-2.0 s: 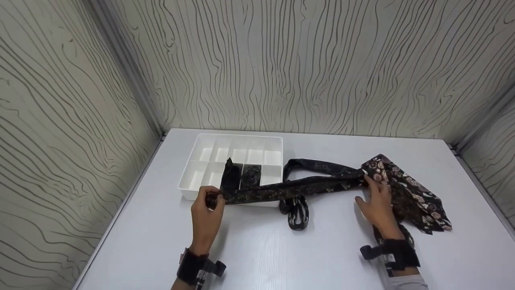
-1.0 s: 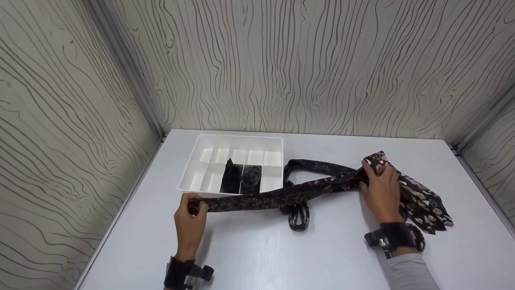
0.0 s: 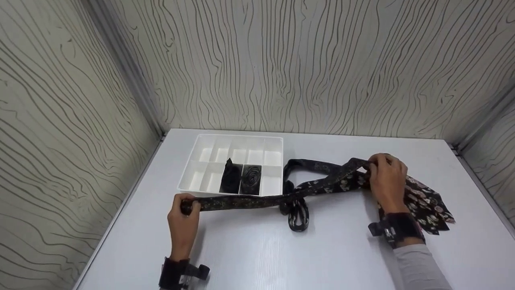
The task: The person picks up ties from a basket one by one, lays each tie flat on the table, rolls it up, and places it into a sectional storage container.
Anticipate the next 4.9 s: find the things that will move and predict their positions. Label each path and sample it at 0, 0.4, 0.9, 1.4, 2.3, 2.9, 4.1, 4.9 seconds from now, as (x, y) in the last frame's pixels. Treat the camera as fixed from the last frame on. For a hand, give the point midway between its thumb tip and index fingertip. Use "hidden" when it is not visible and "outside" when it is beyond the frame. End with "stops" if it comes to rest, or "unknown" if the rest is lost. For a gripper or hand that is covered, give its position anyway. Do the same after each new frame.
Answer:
dark brown patterned tie: (291, 197) (291, 197) (291, 198) (293, 205) (296, 222) (299, 256) (314, 248) (310, 247)
pink rose floral tie: (418, 195) (417, 194) (417, 194) (404, 204) stops
left hand: (202, 207) (202, 207) (199, 207) (190, 208) (177, 211) (185, 228) (198, 238) (218, 237)
right hand: (377, 169) (376, 161) (372, 156) (361, 199) (387, 252) (402, 275) (356, 258) (321, 267)

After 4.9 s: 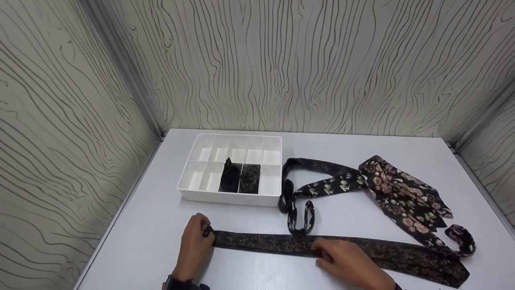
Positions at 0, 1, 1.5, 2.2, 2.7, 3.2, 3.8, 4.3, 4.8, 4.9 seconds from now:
dark brown patterned tie: (310, 245) (338, 248) (343, 248) (344, 249) (344, 249) (345, 249) (343, 251) (340, 252) (334, 251) (334, 251)
left hand: (218, 236) (244, 241) (245, 251) (254, 252) (258, 251) (263, 256) (268, 257) stops
right hand: (321, 264) (279, 260) (259, 253) (256, 254) (260, 253) (265, 254) (268, 255) stops

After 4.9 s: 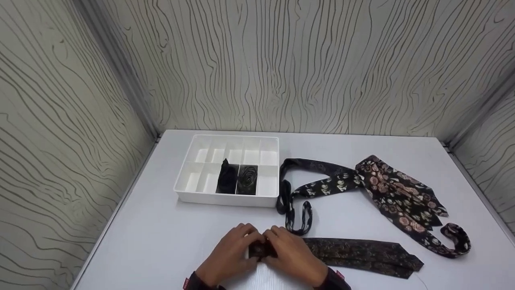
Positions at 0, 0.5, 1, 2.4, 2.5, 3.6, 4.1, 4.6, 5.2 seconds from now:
dark brown patterned tie: (332, 251) (332, 252) (328, 252) (328, 252) (328, 252) (277, 253) (278, 255) (282, 257) (285, 257)
left hand: (267, 257) (269, 260) (272, 260) (279, 262) (278, 263) (282, 261) (284, 261) (288, 264) (291, 264)
right hand: (267, 256) (268, 258) (273, 258) (279, 263) (278, 263) (283, 263) (284, 263) (287, 264) (290, 260)

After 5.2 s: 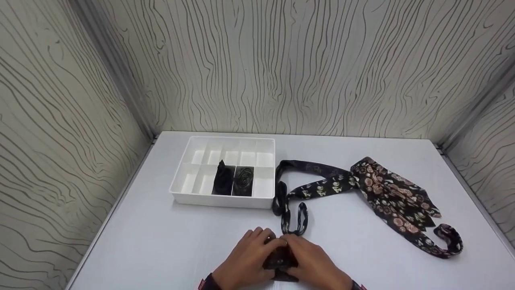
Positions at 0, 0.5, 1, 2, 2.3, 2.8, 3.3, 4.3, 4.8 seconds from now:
dark brown patterned tie: (281, 259) (282, 260) (283, 259) (277, 249) (277, 244) (278, 232) (271, 215) (259, 175) (264, 176)
left hand: (287, 265) (289, 266) (285, 252) (286, 243) (286, 240) (287, 234) (281, 221) (267, 181) (271, 184)
right hand: (286, 261) (290, 261) (295, 265) (288, 252) (288, 245) (288, 242) (285, 220) (280, 194) (280, 194)

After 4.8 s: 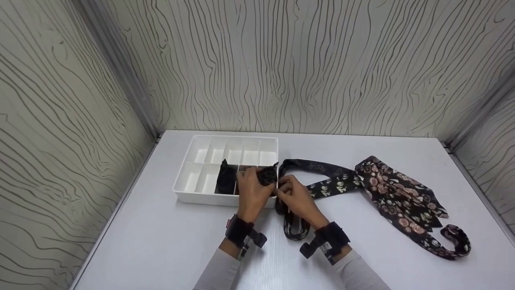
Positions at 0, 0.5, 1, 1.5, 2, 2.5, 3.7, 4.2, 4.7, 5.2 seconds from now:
black tie with white flowers: (328, 187) (328, 187) (328, 187) (328, 187) (326, 188) (317, 198) (320, 203) (316, 202) (308, 193) (296, 205)
pink rose floral tie: (398, 202) (398, 202) (398, 202) (398, 202) (398, 202) (398, 202) (414, 198) (400, 195) stops
left hand: (274, 183) (275, 183) (276, 185) (291, 216) (302, 243) (270, 234) (228, 221) (220, 213) (212, 205) (194, 203)
right hand: (283, 193) (282, 193) (285, 199) (313, 215) (316, 226) (336, 201) (381, 194) (385, 186) (391, 178) (379, 193)

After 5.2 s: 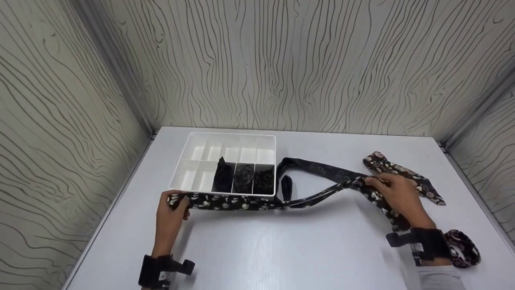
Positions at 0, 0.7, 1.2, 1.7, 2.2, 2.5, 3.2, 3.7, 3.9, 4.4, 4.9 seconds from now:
black tie with white flowers: (294, 204) (293, 228) (296, 229) (304, 229) (305, 229) (308, 230) (305, 230) (295, 228) (292, 229) (328, 231) (328, 233)
left hand: (191, 202) (180, 216) (177, 219) (194, 218) (197, 218) (209, 216) (224, 215) (230, 219) (241, 222) (242, 230) (242, 230)
right hand: (376, 192) (391, 242) (383, 231) (346, 247) (344, 244) (344, 244) (318, 242) (302, 239) (298, 240) (276, 238) (251, 237)

